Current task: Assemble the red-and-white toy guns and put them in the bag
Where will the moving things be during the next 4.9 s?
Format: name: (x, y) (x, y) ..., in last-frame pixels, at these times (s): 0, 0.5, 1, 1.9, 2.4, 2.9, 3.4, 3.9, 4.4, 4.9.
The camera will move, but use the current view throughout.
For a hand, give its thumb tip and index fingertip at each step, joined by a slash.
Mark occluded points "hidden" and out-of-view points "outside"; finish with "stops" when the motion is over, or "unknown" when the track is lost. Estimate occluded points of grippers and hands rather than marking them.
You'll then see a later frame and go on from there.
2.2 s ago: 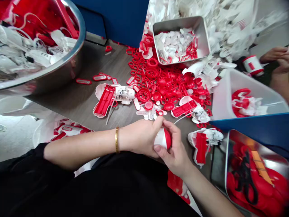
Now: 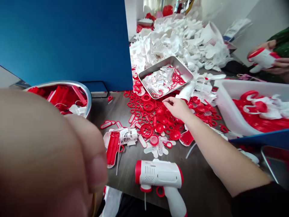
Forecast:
red-and-white toy gun: (163, 177) (163, 177) (165, 178) (164, 181) (164, 185) (165, 186) (165, 182) (162, 177) (162, 177) (173, 184)
narrow red trim piece: hidden hidden hidden (172, 155) (162, 164) (160, 163) (161, 164) (160, 161) stops
red-rimmed oval label plate: hidden hidden hidden hidden hidden hidden hidden hidden (158, 147) (175, 178)
right hand: (165, 102)/(163, 103) (157, 120)/(152, 120) (159, 120)/(156, 115) (171, 155)/(169, 148) (163, 166)/(161, 165) (162, 159)/(157, 159) (168, 187)/(160, 162) (159, 149)/(160, 151) (159, 137)/(155, 131) (179, 177)/(184, 181)

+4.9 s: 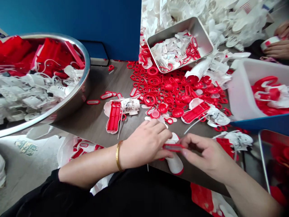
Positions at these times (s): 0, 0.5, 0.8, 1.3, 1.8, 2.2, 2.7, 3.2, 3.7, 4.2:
red-and-white toy gun: (171, 151) (163, 146) (162, 147) (164, 149) (167, 142) (172, 142) (168, 139) (168, 142) (172, 142) (170, 144)
narrow red trim piece: (161, 133) (161, 134) (161, 136) (161, 137) (167, 133) (173, 130) (169, 130) (171, 131) (172, 132) hidden
red-rimmed oval label plate: (173, 146) (170, 146) (168, 149) (166, 149) hidden hidden hidden hidden hidden hidden
left hand: (173, 154)/(165, 139) (166, 147)/(158, 136) (166, 152)/(159, 137) (165, 163)/(159, 138) (140, 108)/(137, 109) (135, 91)/(131, 91) (173, 154)/(170, 121) (167, 141)/(166, 133) (169, 143)/(168, 135) (170, 143)/(168, 135)
right hand: (178, 146)/(182, 149) (172, 145)/(178, 150) (170, 145)/(175, 148) (175, 157)/(176, 141) (168, 148)/(162, 130) (161, 113)/(157, 109) (176, 138)/(179, 143) (174, 139)/(177, 143) (173, 146)/(181, 144) (175, 149)/(179, 141)

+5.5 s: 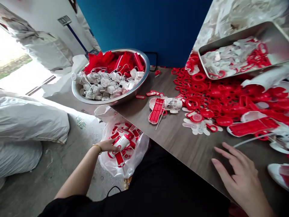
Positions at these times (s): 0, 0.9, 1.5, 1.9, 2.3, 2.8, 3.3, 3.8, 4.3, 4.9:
toy gun body with red battery compartment and tube: (262, 127) (272, 130) (220, 144) (223, 141) (234, 137) stops
small translucent cap: hidden hidden hidden hidden (224, 130) (217, 137) (224, 146) (228, 148) (244, 153) (257, 164)
left hand: (122, 150)/(121, 145) (205, 139)/(216, 122) (210, 114)/(204, 112) (213, 109)/(204, 110) (226, 132)/(224, 121) (216, 140)/(217, 133) (226, 151)/(224, 143) (230, 155)/(234, 146) (238, 151)/(238, 151) (245, 185)/(246, 187)
right hand: (215, 160)/(215, 149) (277, 139)/(281, 109) (232, 175)/(214, 169) (236, 137)/(226, 131) (237, 137)/(236, 132) (232, 145)/(231, 145) (231, 148)/(231, 148) (235, 152)/(234, 152) (235, 158)/(246, 149) (262, 163)/(263, 168)

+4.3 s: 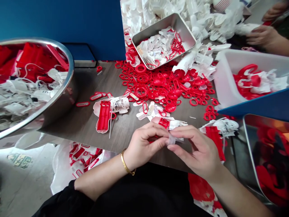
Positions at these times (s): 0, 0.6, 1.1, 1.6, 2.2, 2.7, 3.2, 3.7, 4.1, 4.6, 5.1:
toy gun body with red battery compartment and tube: (167, 125) (167, 125) (178, 133) (175, 133) (174, 136) (172, 135) (168, 133) (171, 133) stops
small translucent cap: (171, 140) (185, 140) (181, 139) (177, 141) (177, 144) (177, 143) (176, 144) (175, 142) (175, 141) (174, 141) (172, 142)
left hand: (170, 139)/(170, 139) (180, 164)/(182, 164) (182, 157)/(183, 130) (173, 142)/(176, 126) (172, 145)/(175, 128) (170, 149)/(172, 140) (168, 148)/(172, 140) (165, 142)/(171, 137) (167, 144)/(170, 139) (165, 143)/(169, 138) (169, 144)/(171, 126)
right hand: (170, 145)/(172, 136) (188, 136)/(190, 140) (184, 140)/(185, 142) (182, 145)/(181, 143) (183, 148)/(181, 151) (187, 141)/(183, 139) (178, 137)/(171, 134) (180, 146)/(178, 146) (179, 143)/(180, 146) (178, 144)/(178, 147) (177, 143)/(177, 148)

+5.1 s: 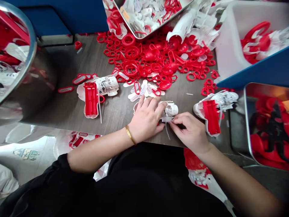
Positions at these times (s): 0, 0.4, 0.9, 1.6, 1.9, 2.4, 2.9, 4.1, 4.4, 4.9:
toy gun body with red battery compartment and tube: (166, 110) (163, 112) (148, 119) stops
rectangular metal tray of small parts: (153, 11) (153, 11) (153, 11) outside outside (157, 4) (163, 3) outside outside outside
white vented gun shell half: (181, 29) (181, 29) (181, 29) (177, 30) (176, 33) (175, 39) (175, 45) (175, 45) (175, 45) (172, 44)
left hand: (164, 122)/(166, 104) (162, 123)/(165, 104) (149, 51)/(145, 31) (136, 25)/(137, 28) (138, 23)/(139, 24) (137, 20)/(129, 10) (133, 10)/(129, 10) (128, 15)/(132, 16) (134, 12)/(138, 14) (147, 77)/(152, 65)

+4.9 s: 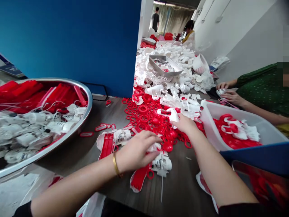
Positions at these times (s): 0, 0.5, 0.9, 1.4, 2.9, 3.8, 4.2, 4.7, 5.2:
toy gun body with red battery compartment and tube: (149, 168) (149, 168) (144, 167) (141, 170) (177, 195) (145, 179) (134, 185) (140, 192) (157, 206)
white vented gun shell half: (173, 116) (166, 169) (160, 166) (160, 166) outside (136, 182) (122, 183) (133, 193) (153, 208)
red nozzle ring: hidden hidden hidden hidden hidden hidden (153, 113) (165, 179) (169, 200)
left hand: (159, 152)/(163, 142) (163, 185)/(170, 152) (154, 179)/(156, 155) (162, 178)/(154, 156) outside/(169, 200) (141, 171)/(143, 149) (125, 174)/(134, 152) (146, 210)/(143, 170) outside/(164, 167)
right hand: (171, 121)/(176, 116) (173, 183)/(166, 167) (165, 175)/(160, 154) (165, 176)/(162, 155) outside/(198, 208) (149, 114)/(146, 107) (150, 119)/(151, 113) (164, 187)/(161, 167) outside/(164, 185)

